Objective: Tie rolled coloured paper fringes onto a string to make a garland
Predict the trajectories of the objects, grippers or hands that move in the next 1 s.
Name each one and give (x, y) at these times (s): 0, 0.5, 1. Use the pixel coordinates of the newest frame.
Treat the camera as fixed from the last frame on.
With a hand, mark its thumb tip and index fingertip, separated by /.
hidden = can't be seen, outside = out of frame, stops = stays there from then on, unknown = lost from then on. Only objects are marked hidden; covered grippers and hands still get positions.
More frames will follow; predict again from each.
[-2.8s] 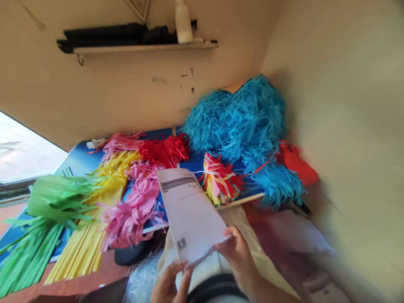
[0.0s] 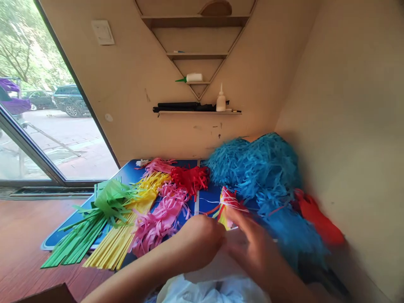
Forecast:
white printed paper packet: (221, 261) (232, 249) (227, 251)
left hand: (220, 236)/(219, 246) (220, 232)/(222, 232) (203, 225)/(210, 228)
right hand: (228, 250)/(226, 226) (249, 218)/(247, 226) (237, 224)/(236, 229)

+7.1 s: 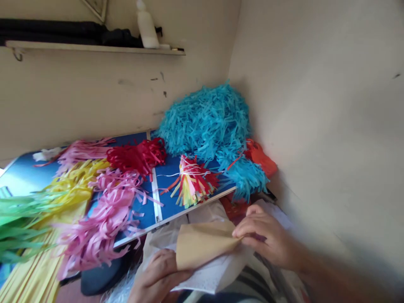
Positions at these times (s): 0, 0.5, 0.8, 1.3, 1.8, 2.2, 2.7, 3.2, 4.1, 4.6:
white printed paper packet: (211, 273) (211, 272) (213, 272) (216, 282) (219, 283) (218, 284) (215, 277) (208, 278) (213, 277) (216, 261)
tan paper sheet: (207, 242) (204, 237) (201, 244) (197, 241) (194, 242) (192, 244) (189, 246) (183, 247) (183, 248) (197, 236)
left hand: (187, 292)/(195, 275) (184, 283)/(193, 270) (189, 284)/(200, 271) (190, 292)/(204, 274) (192, 291)/(205, 272) (194, 292)/(207, 270) (193, 285)/(204, 270) (191, 286)/(200, 276) (184, 289)/(191, 264) (181, 268)/(190, 260)
right hand: (240, 239)/(234, 240) (225, 243)/(226, 249) (220, 253)/(218, 250) (200, 263)/(206, 260) (198, 266)/(201, 266) (196, 262)/(200, 266) (195, 264)/(198, 260) (195, 262)/(199, 259) (188, 251)/(195, 247) (214, 192)/(214, 173)

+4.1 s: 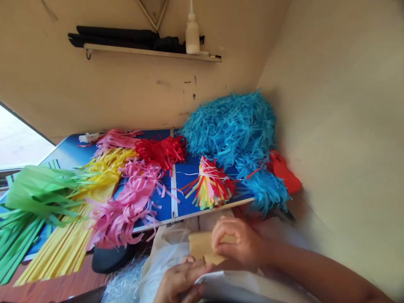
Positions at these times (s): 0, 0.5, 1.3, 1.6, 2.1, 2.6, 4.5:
white printed paper packet: (237, 286) (236, 269) (219, 223) (220, 221) (221, 220) (220, 220) hidden
tan paper sheet: (206, 247) (218, 239) hidden hidden hidden hidden hidden
left hand: (205, 289)/(215, 266) (201, 267)/(209, 262) (199, 233)/(196, 250) (201, 235)/(194, 256) (202, 237)/(198, 256) (205, 240)/(201, 256) unknown
right hand: (213, 251)/(217, 250) (244, 198)/(243, 179) (219, 233)/(223, 207) (209, 232)/(214, 212) (210, 230)/(216, 212) (210, 233)/(217, 214) (209, 230)/(204, 225)

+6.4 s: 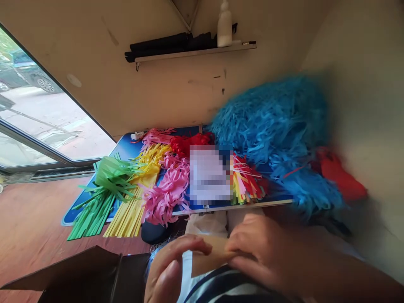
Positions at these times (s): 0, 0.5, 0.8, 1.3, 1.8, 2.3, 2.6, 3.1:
tan paper sheet: (213, 253) (231, 251) (227, 252) (233, 245) (232, 248) (234, 246) (233, 250) (236, 240)
right hand: (233, 262)/(230, 262) (240, 265)/(244, 260) (239, 262)/(242, 261) (239, 262)/(248, 266) (246, 254)/(251, 259) (247, 252)/(251, 259) (256, 247)/(258, 251) (256, 246)/(256, 252)

